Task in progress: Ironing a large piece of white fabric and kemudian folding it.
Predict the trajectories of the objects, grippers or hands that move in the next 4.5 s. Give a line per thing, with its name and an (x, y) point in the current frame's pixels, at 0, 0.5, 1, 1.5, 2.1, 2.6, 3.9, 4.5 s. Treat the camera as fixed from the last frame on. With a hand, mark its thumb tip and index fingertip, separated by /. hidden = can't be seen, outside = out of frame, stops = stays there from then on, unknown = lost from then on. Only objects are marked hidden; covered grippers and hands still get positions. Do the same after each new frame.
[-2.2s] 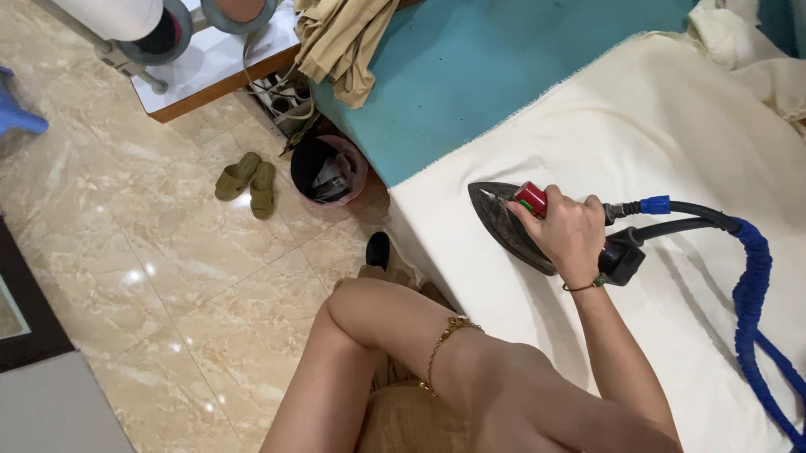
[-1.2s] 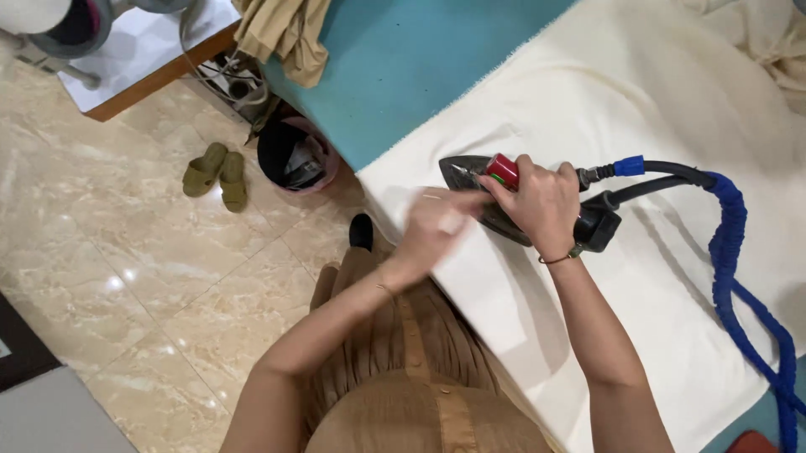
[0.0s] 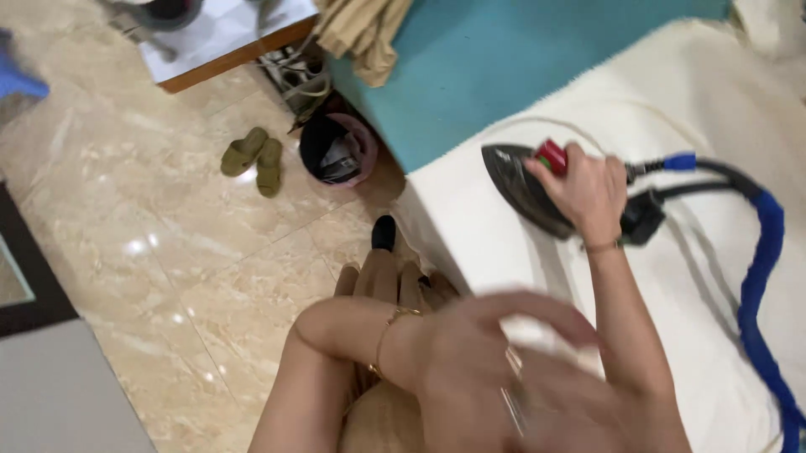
black steam iron with red switch: (567, 194) (552, 207) (549, 200) (573, 165) (547, 247) (575, 252) (625, 215) (681, 175)
large white fabric: (674, 201) (674, 201) (674, 201) (674, 201) (674, 201) (674, 201) (642, 306) (638, 318)
left hand: (563, 419)/(582, 406) (641, 421)/(655, 407) (540, 260)/(554, 245) (465, 238)/(462, 201) (484, 126)/(490, 112) outside/(716, 0) (662, 83)/(656, 73) (667, 79)/(659, 71)
right hand: (525, 165)/(566, 172) (515, 180)/(552, 190) (514, 171)/(551, 182) (539, 124)/(584, 138) (510, 218)/(540, 229) (545, 214)/(571, 237) (589, 180)/(620, 209) (664, 129)/(693, 164)

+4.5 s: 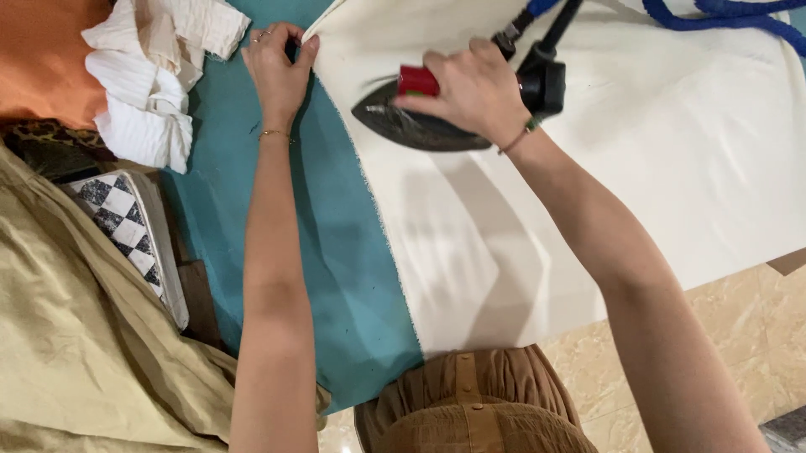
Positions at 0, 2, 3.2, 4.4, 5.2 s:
black steam iron with red switch: (453, 107) (447, 60) (501, 215) (440, 88) (506, 220)
large white fabric: (573, 132) (632, 168) stops
left hand: (318, 37)/(304, 43) (501, 299)/(474, 264) (525, 306)/(519, 296) (490, 277)/(465, 260) (485, 289)/(475, 281)
right hand: (395, 111)/(442, 81) (385, 63)/(408, 20) (451, 239)/(484, 202) (379, 91)/(404, 52) (453, 238)/(487, 203)

